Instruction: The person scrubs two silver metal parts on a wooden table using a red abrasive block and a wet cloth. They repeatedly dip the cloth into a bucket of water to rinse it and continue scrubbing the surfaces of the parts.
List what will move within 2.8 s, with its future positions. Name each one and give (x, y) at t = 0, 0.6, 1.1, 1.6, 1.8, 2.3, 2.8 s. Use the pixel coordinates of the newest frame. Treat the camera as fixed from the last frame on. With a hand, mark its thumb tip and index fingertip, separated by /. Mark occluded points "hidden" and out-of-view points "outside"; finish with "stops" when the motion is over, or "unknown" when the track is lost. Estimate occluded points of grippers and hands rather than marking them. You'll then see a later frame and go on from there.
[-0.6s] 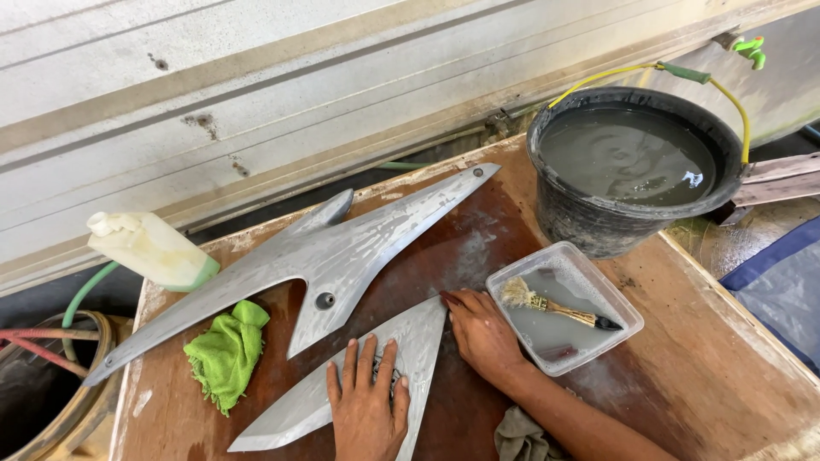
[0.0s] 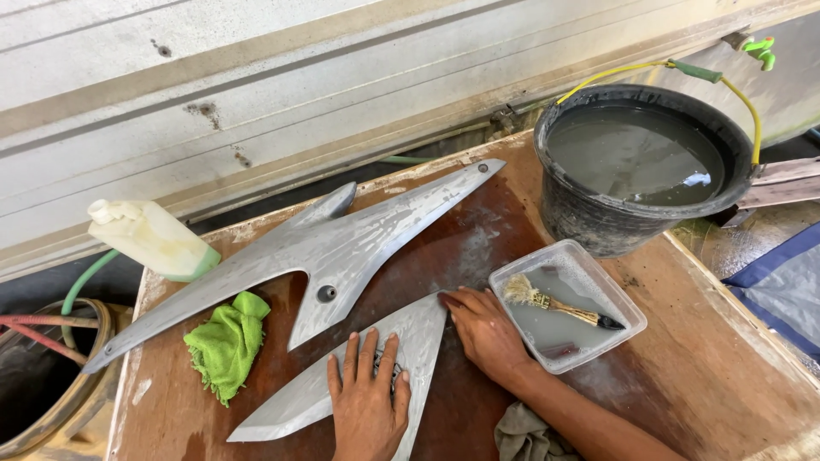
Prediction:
red abrasive block: (448, 300) (437, 336) (433, 348) (425, 379) (432, 363) (436, 356) (436, 374)
right hand: (455, 318)/(446, 298) (448, 358)/(428, 342) (444, 373)/(425, 362) (434, 389)/(424, 382) (442, 382)/(424, 372) (444, 377)/(431, 368) (447, 386)/(426, 376)

